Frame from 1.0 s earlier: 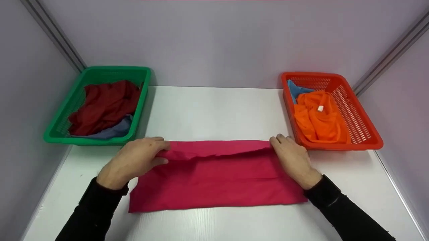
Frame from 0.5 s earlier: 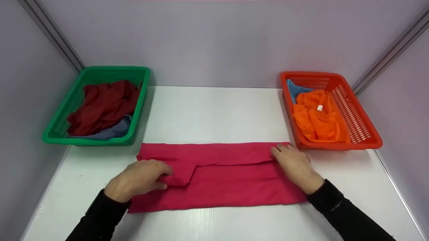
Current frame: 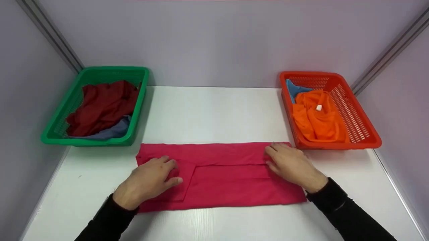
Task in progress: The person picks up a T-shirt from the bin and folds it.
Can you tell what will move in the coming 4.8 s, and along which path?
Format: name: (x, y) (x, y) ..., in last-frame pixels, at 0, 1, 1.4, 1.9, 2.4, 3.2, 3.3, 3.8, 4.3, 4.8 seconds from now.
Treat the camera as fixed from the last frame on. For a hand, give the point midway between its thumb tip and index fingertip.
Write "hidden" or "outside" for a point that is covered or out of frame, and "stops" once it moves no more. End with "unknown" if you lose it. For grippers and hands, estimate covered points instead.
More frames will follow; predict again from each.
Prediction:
pink T-shirt: (218, 175) (216, 164) (215, 160) (216, 160) (216, 157) (217, 155) (217, 153) (220, 155) (224, 148) (226, 143)
left hand: (176, 180) (190, 152) (192, 142) (195, 145) (202, 140) (210, 140) (212, 145) (218, 150) (222, 144) (224, 139)
right hand: (267, 161) (247, 168) (243, 171) (238, 176) (232, 179) (227, 182) (229, 184) (221, 188) (224, 177) (226, 171)

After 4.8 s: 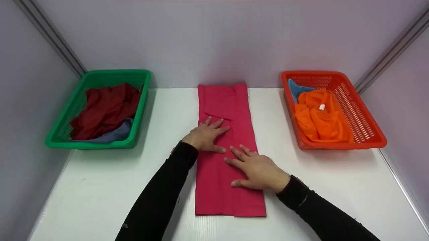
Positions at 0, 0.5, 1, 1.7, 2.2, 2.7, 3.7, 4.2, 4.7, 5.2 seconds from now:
pink T-shirt: (228, 144) (228, 145) (228, 145) (228, 144) (228, 145) (228, 147) (227, 145) (228, 145) (227, 143) (226, 133)
left hand: (226, 140) (213, 163) (200, 185) (215, 184) (211, 171) (210, 153) (208, 144) (213, 176) (208, 174) (205, 154)
right hand: (228, 172) (247, 178) (256, 180) (244, 180) (256, 171) (257, 154) (248, 145) (244, 175) (247, 174) (252, 152)

